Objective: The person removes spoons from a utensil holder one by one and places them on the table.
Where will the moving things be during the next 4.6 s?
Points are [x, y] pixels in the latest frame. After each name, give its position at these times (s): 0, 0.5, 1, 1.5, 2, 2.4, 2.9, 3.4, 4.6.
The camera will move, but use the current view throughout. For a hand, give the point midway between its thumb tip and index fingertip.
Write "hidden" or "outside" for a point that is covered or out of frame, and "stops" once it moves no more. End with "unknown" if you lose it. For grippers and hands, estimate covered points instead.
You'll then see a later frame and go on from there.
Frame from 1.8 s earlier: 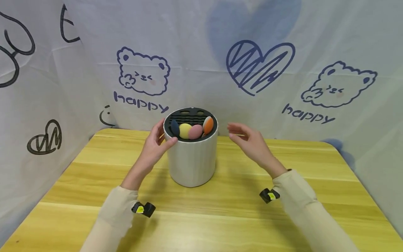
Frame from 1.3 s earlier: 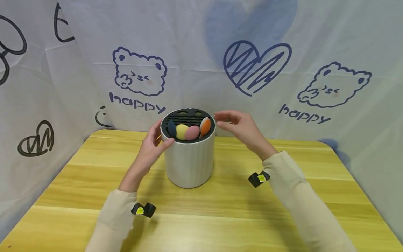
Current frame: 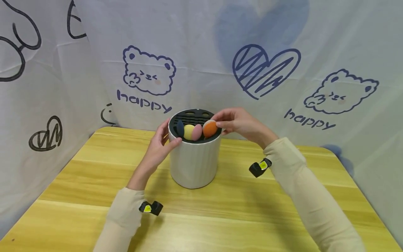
white spoon: [210, 122] [212, 121] [216, 121] [214, 116] [214, 106] [214, 98] [213, 97] [219, 91] [223, 110]
right hand: [212, 124] [213, 125] [215, 123] [215, 114] [216, 101] [217, 92] [219, 82] [225, 68] [225, 88]

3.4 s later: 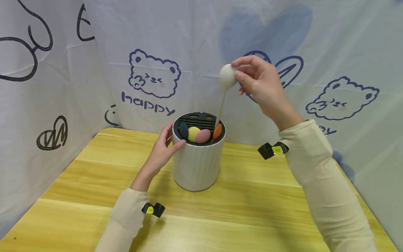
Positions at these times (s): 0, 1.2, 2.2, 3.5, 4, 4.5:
white spoon: [224, 95] [227, 113] [231, 147] [230, 177] [230, 182] [228, 187]
right hand: [230, 73] [230, 92] [231, 128] [229, 155] [229, 160] [226, 165]

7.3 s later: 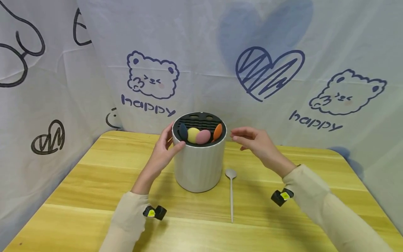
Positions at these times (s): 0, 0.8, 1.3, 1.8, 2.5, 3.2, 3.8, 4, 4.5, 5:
orange spoon: [218, 132] [218, 132] [213, 132] [212, 132] [214, 128] [217, 119] [227, 100] [233, 98] [229, 135] [229, 157]
right hand: [229, 135] [218, 124] [213, 129] [213, 132] [215, 127] [222, 109] [233, 80] [239, 76] [231, 111] [228, 135]

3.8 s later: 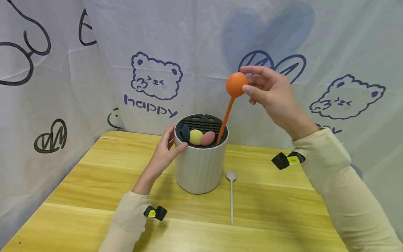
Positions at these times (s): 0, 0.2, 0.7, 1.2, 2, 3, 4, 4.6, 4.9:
orange spoon: [231, 102] [238, 100] [232, 136] [231, 158] [238, 180] [247, 189] [248, 192] stops
right hand: [238, 82] [244, 79] [235, 113] [231, 137] [237, 156] [241, 165] [241, 170] stops

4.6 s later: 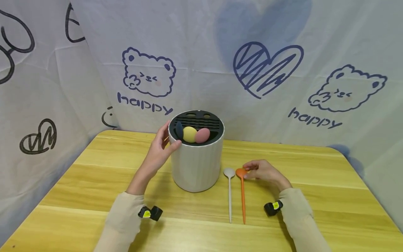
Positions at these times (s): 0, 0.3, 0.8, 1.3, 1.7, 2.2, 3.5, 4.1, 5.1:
pink spoon: [202, 135] [202, 135] [202, 135] [202, 135] [202, 135] [202, 135] [202, 135] [203, 134] [211, 116]
right hand: [240, 169] [241, 167] [239, 153] [234, 153] [226, 153] [223, 141] [204, 128] [204, 134] [213, 107]

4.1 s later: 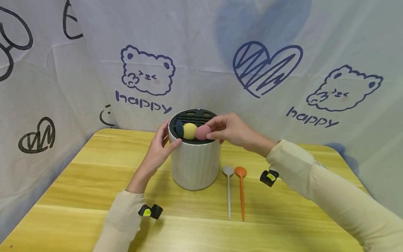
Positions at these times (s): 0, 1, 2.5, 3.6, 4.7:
pink spoon: [203, 133] [211, 115] [224, 115] [227, 148] [238, 168]
right hand: [204, 133] [213, 106] [227, 93] [226, 127] [236, 144]

